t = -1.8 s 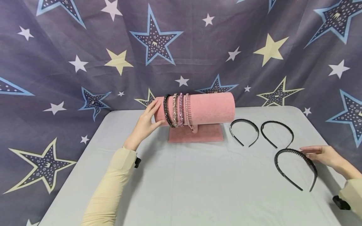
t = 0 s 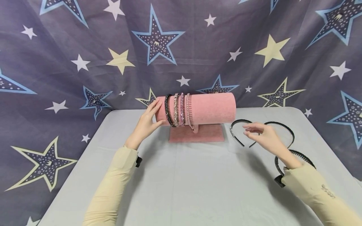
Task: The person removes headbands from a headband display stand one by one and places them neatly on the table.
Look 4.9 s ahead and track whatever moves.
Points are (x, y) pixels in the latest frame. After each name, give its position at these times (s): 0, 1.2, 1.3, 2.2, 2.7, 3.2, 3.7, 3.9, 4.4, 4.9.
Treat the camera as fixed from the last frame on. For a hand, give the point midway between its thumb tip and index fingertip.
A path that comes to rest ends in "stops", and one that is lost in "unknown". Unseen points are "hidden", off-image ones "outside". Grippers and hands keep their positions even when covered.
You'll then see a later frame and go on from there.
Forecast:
light pink beaded headband: (189, 111) (189, 111) (189, 111) (189, 111) (188, 109) (189, 109) (189, 109) (189, 109) (193, 108) (198, 107)
right hand: (240, 130) (201, 123) (198, 122) (186, 118) (184, 117) (183, 116) (184, 115) (186, 115) (189, 113) (193, 113)

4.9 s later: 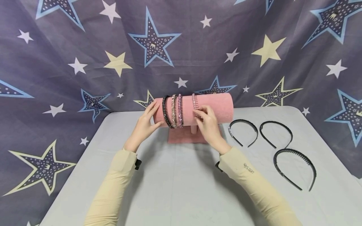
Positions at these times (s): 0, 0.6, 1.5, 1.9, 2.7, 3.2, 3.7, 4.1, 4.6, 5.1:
light pink beaded headband: (196, 108) (207, 108) (222, 108) (228, 108) (233, 109) (241, 112) (241, 114) (244, 117) (247, 122) (250, 130)
right hand: (190, 114) (201, 112) (217, 109) (222, 108) (230, 107) (239, 105) (245, 106) (252, 108) (258, 112) (259, 120)

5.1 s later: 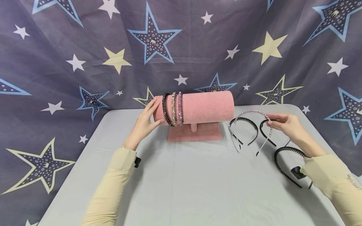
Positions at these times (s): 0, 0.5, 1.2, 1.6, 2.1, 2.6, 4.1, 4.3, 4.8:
light pink beaded headband: (251, 129) (254, 138) (254, 150) (254, 155) (254, 160) (253, 163) (253, 166) stops
right hand: (260, 118) (263, 126) (259, 137) (259, 141) (259, 145) (258, 148) (250, 141) (243, 138) (221, 129)

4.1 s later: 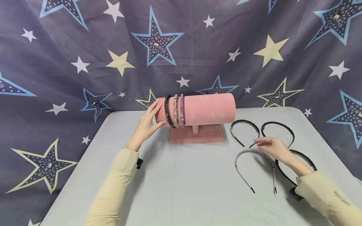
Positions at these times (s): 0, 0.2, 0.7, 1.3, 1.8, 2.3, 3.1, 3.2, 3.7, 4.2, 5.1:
purple rhinestone headband: (183, 110) (183, 110) (183, 110) (183, 110) (183, 110) (183, 110) (182, 109) (182, 109) (182, 109) (185, 109) (192, 109)
right hand: (252, 143) (245, 139) (222, 131) (200, 124) (188, 119) (182, 117) (177, 116) (177, 116) (176, 116) (179, 115) (188, 113)

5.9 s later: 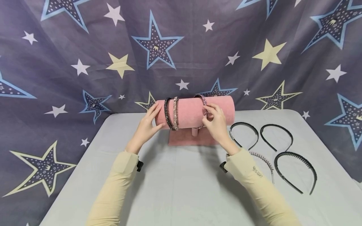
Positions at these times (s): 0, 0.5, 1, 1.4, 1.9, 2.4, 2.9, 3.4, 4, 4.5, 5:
purple rhinestone headband: (205, 110) (211, 110) (212, 108) (215, 107) (218, 108) (220, 108) (227, 108) (232, 109) (235, 110) (241, 111) (246, 116)
right hand: (201, 111) (206, 111) (207, 112) (210, 110) (213, 108) (214, 107) (222, 105) (228, 104) (233, 104) (243, 104) (251, 108)

